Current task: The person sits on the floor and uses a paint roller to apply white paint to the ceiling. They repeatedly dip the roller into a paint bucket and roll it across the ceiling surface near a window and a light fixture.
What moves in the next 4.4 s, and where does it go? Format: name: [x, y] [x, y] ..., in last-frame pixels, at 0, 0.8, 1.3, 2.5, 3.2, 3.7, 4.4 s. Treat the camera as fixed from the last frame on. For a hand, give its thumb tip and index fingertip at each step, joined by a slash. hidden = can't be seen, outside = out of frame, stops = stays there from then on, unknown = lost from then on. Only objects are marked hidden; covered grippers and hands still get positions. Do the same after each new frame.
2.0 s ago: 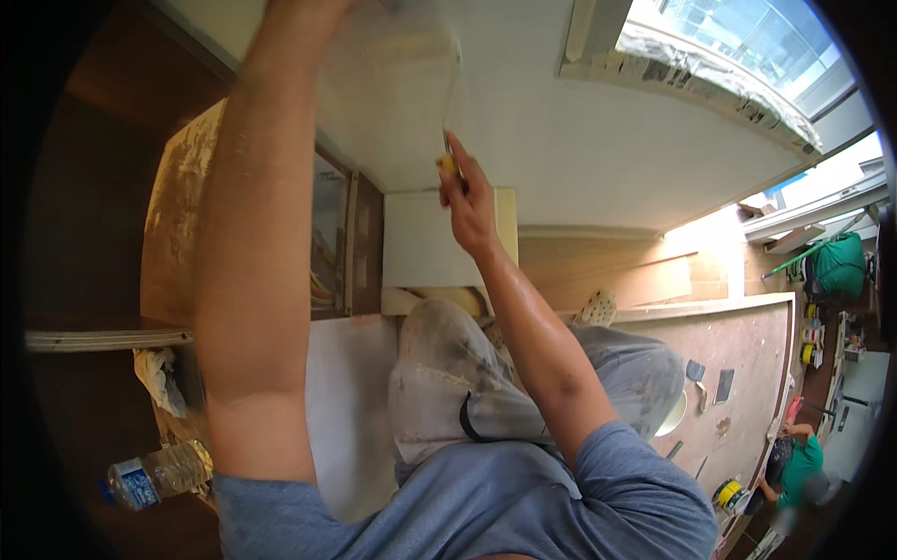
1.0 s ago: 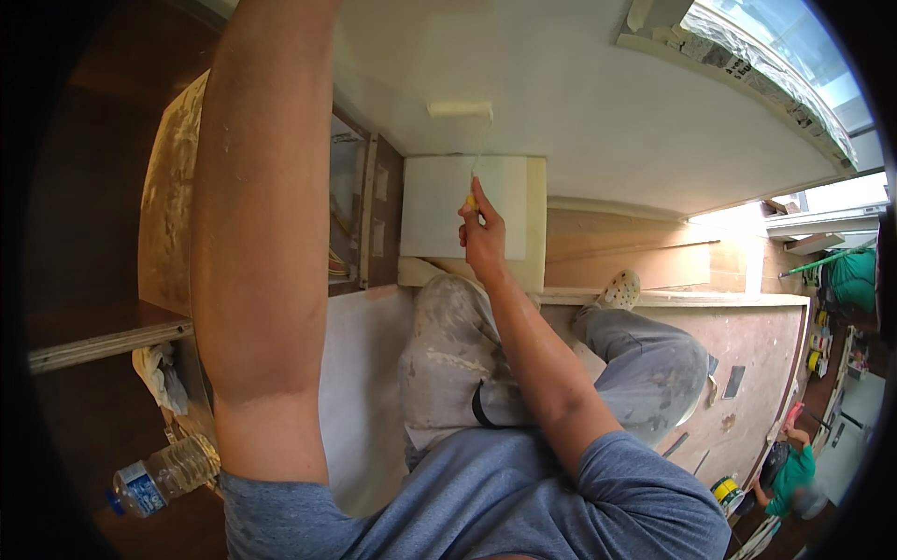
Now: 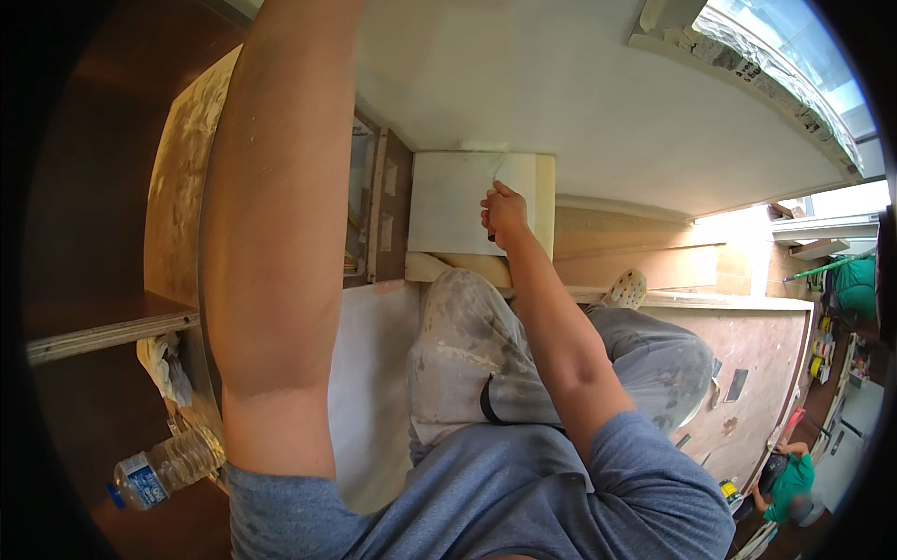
small paint roller with yellow handle: [499, 167] [530, 26] [535, 147] [583, 32] [542, 172] [527, 90] [508, 158]
right hand: [487, 192]/[493, 182] [513, 111]/[528, 66] [523, 199]/[529, 179] [568, 117]/[579, 72] [536, 203]/[539, 188] [507, 174]/[521, 139] [500, 208]/[505, 185]

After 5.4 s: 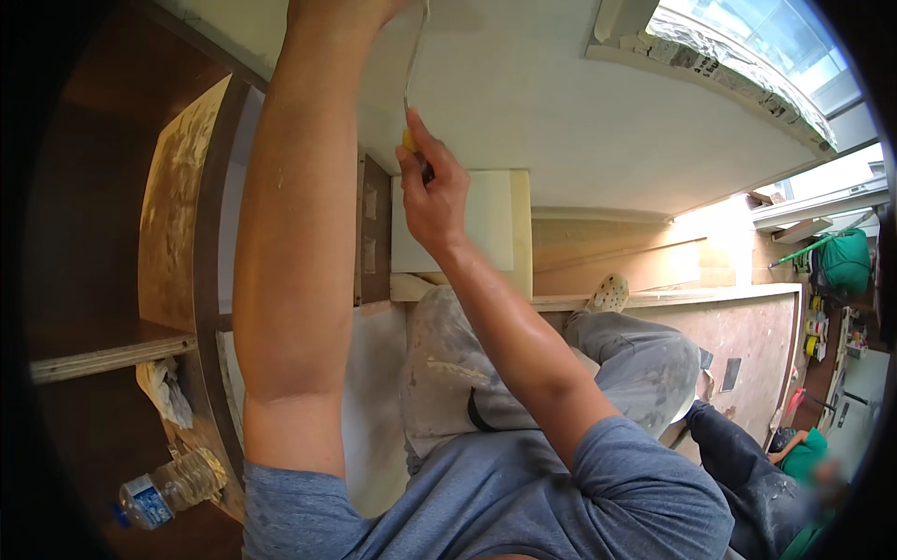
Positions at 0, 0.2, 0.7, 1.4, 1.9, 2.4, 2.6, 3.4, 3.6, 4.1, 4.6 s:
small paint roller with yellow handle: [413, 63] [416, 148] [434, 185] [568, 199] [296, 168] [283, 114] [308, 77] outside outside [354, 47] hidden
left hand: outside outside outside [455, 182]/[421, 158] [368, 237]/[368, 212] [330, 181]/[346, 167] [338, 146]/[353, 138] outside [359, 40]/[343, 33] [390, 109]/[370, 95] unknown
right hand: [400, 157]/[410, 116] [414, 209]/[422, 179] [427, 214]/[432, 199] [562, 287]/[565, 252] [491, 118]/[478, 58] outside outside outside outside outside outside

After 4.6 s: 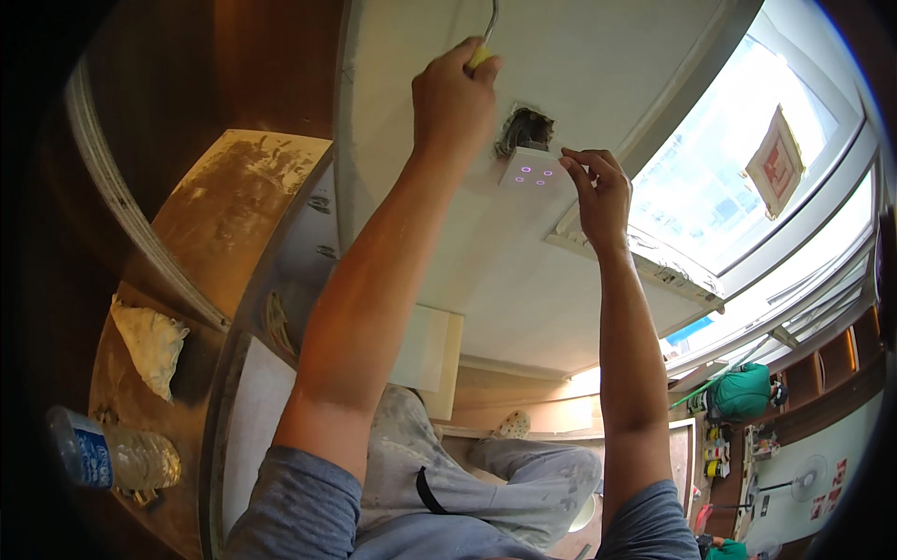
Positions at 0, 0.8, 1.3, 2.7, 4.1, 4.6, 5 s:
small paint roller with yellow handle: [493, 17] [385, 289] [385, 301] [423, 162] outside [433, 93] [470, 234]
white switch panel with lit buttons: [533, 171] [534, 171] [535, 172] [530, 175] [507, 157] [512, 165] [512, 165]
left hand: [499, 64]/[474, 46] [388, 325]/[381, 313] [386, 334]/[378, 324] [430, 220]/[418, 198] [505, 29]/[484, 10] [436, 149]/[421, 128] [466, 324]/[463, 292]
right hand: [564, 160]/[566, 153] [564, 161]/[567, 153] [563, 161]/[566, 155] [560, 168]/[563, 161] [511, 164]/[514, 152] [583, 421]/[587, 416] [571, 464]/[571, 461]

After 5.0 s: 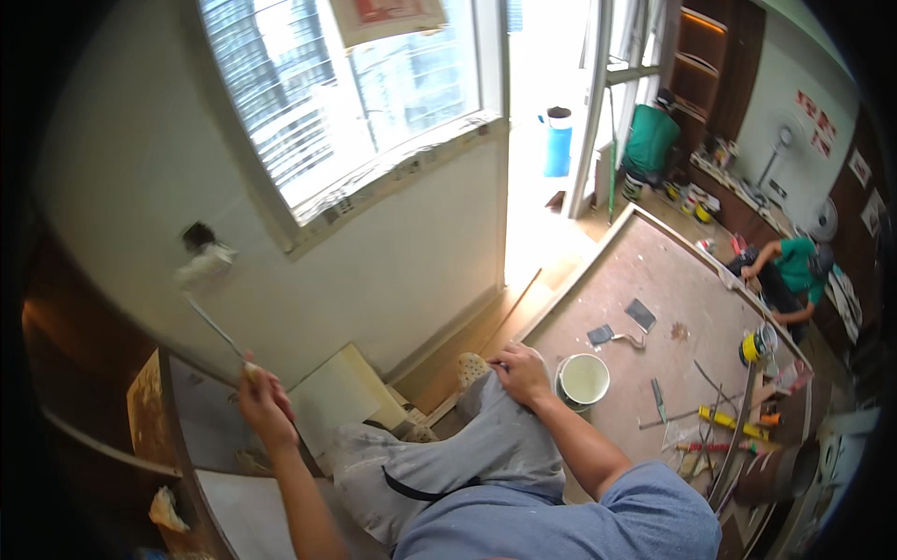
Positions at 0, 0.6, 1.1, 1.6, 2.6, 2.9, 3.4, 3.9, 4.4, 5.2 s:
small paint roller with yellow handle: [213, 325] [386, 326] [392, 304] [455, 305] [414, 298] [428, 289] [411, 299] [555, 256] [539, 271] [575, 277]
left hand: [258, 367]/[252, 350] [402, 385]/[399, 388] [399, 345]/[408, 349] [450, 345]/[452, 351] [423, 347]/[424, 342] [437, 347]/[445, 339] [424, 356]/[433, 338] [365, 392]/[361, 380] [221, 224]/[195, 216] [301, 334]/[297, 330]
right hand: [498, 364]/[497, 362] [504, 364]/[506, 363] [518, 361]/[519, 360] [526, 363]/[527, 362] [515, 361]/[520, 356] [447, 381]/[447, 366] [424, 357]/[424, 356] [552, 312]/[553, 304] [543, 331]/[543, 321] [573, 334]/[577, 325]

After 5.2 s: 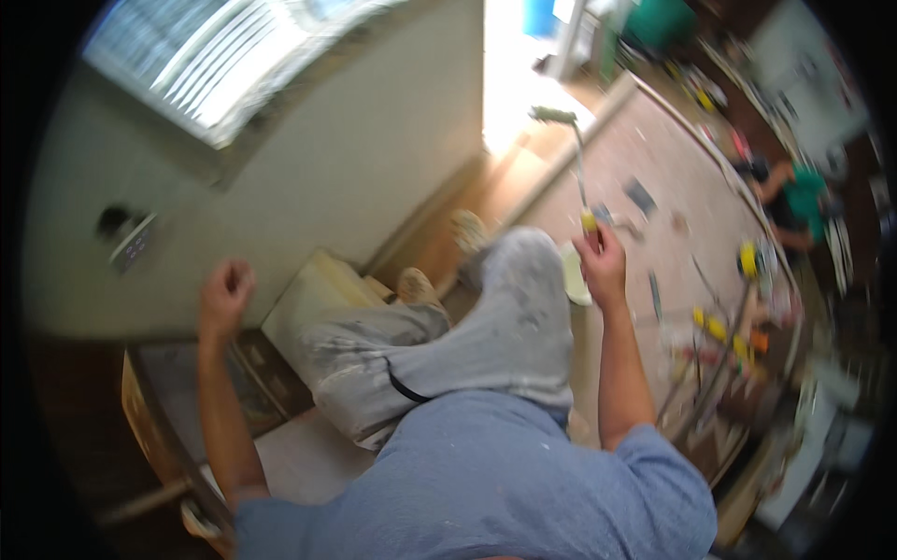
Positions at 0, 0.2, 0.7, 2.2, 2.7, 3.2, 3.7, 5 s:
small paint roller with yellow handle: [582, 168] [624, 234] [594, 284] [592, 285] [585, 289] [594, 284] [612, 281] [87, 120]
left hand: [252, 276]/[248, 271] [321, 339]/[315, 321] [313, 331]/[310, 320] [315, 329]/[313, 318] [315, 326]/[313, 316] [317, 326]/[313, 316] [323, 318]/[319, 320] [342, 301]/[342, 305]
right hand: [577, 239]/[582, 227] [623, 275]/[625, 269] [589, 296]/[595, 290] [586, 297]/[592, 292] [582, 301]/[588, 298] [587, 300]/[592, 295] [632, 323]/[620, 320] [121, 166]/[112, 130]

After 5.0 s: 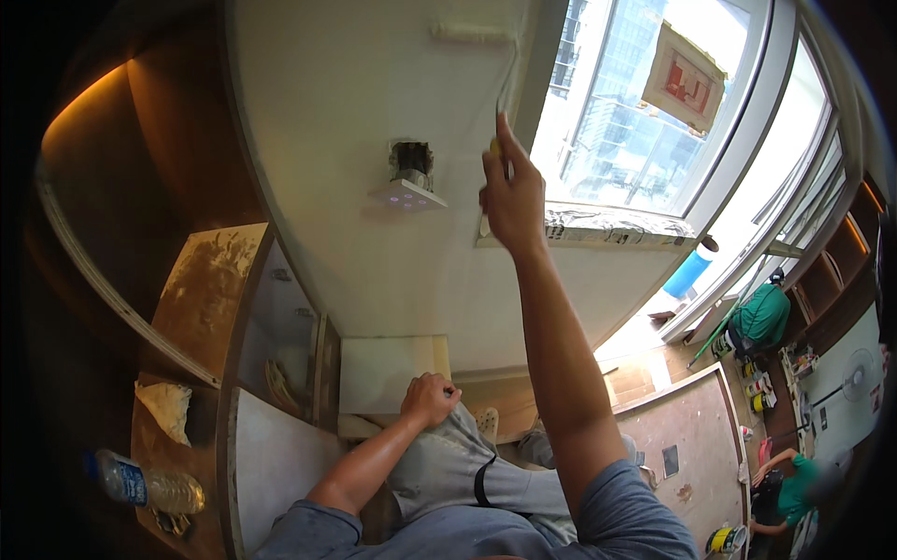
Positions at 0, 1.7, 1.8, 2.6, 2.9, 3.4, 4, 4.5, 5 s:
small paint roller with yellow handle: [503, 87] [496, 213] [495, 217] outside outside [513, 127] [495, 169] [487, 88] [471, 109]
right hand: [489, 157]/[501, 122] [485, 277]/[493, 241] [484, 278]/[493, 242] outside outside [502, 197]/[511, 158] [485, 237]/[495, 198] [471, 162]/[484, 117] [457, 187]/[468, 144]

